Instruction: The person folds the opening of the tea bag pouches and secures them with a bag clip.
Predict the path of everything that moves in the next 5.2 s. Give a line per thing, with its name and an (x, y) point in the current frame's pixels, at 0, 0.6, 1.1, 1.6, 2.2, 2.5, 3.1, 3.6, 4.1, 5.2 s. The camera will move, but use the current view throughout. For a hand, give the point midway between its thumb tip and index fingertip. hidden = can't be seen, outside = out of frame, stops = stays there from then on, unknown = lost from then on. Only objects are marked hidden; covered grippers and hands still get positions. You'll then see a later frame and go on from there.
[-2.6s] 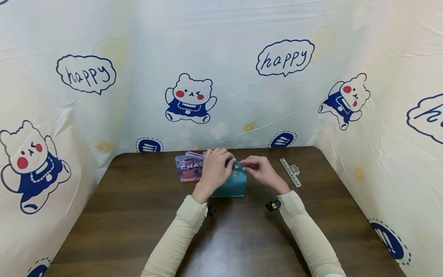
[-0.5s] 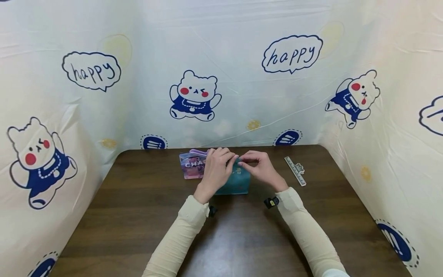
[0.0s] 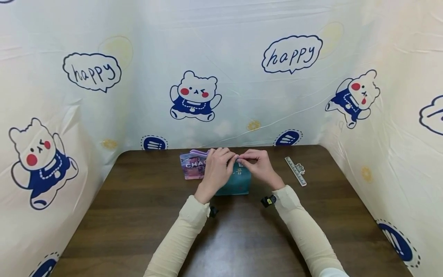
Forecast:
right hand: (231, 160) (233, 163) (233, 163) (234, 164) (236, 165) (235, 165) (238, 164) (240, 165) (241, 166) (278, 157)

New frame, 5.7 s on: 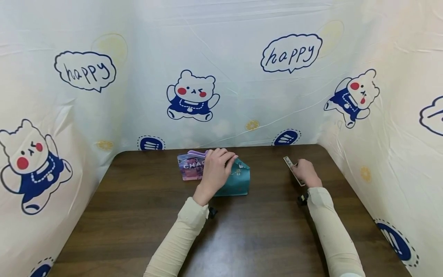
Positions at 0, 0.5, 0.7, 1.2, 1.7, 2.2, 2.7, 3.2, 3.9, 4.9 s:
white bag clip: (295, 170) (296, 171) (295, 171) (290, 175) (281, 172) (265, 168) (260, 164) (258, 165) (259, 165) (255, 168)
right hand: (289, 168) (291, 167) (290, 167) (284, 167) (274, 168) (259, 165) (257, 164) (255, 165) (256, 165) (253, 167)

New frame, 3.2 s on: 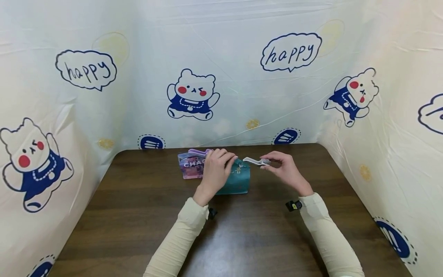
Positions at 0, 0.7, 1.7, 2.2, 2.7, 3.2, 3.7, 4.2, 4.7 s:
white bag clip: (258, 163) (259, 163) (255, 166) (254, 165) (249, 164) (248, 163) stops
right hand: (255, 164) (256, 163) (253, 166) (251, 164) (247, 164) (244, 162) stops

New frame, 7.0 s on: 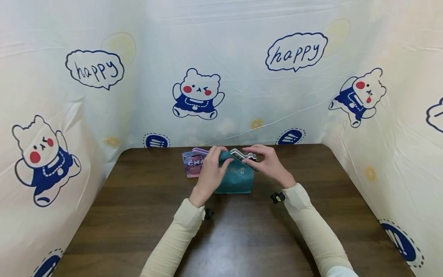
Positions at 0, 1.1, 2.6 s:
teal tea pouch: (235, 174) (241, 175) (252, 158)
white bag clip: (244, 158) (250, 158) (259, 141)
left hand: (224, 156) (235, 157) (244, 139)
right hand: (237, 156) (240, 162) (251, 143)

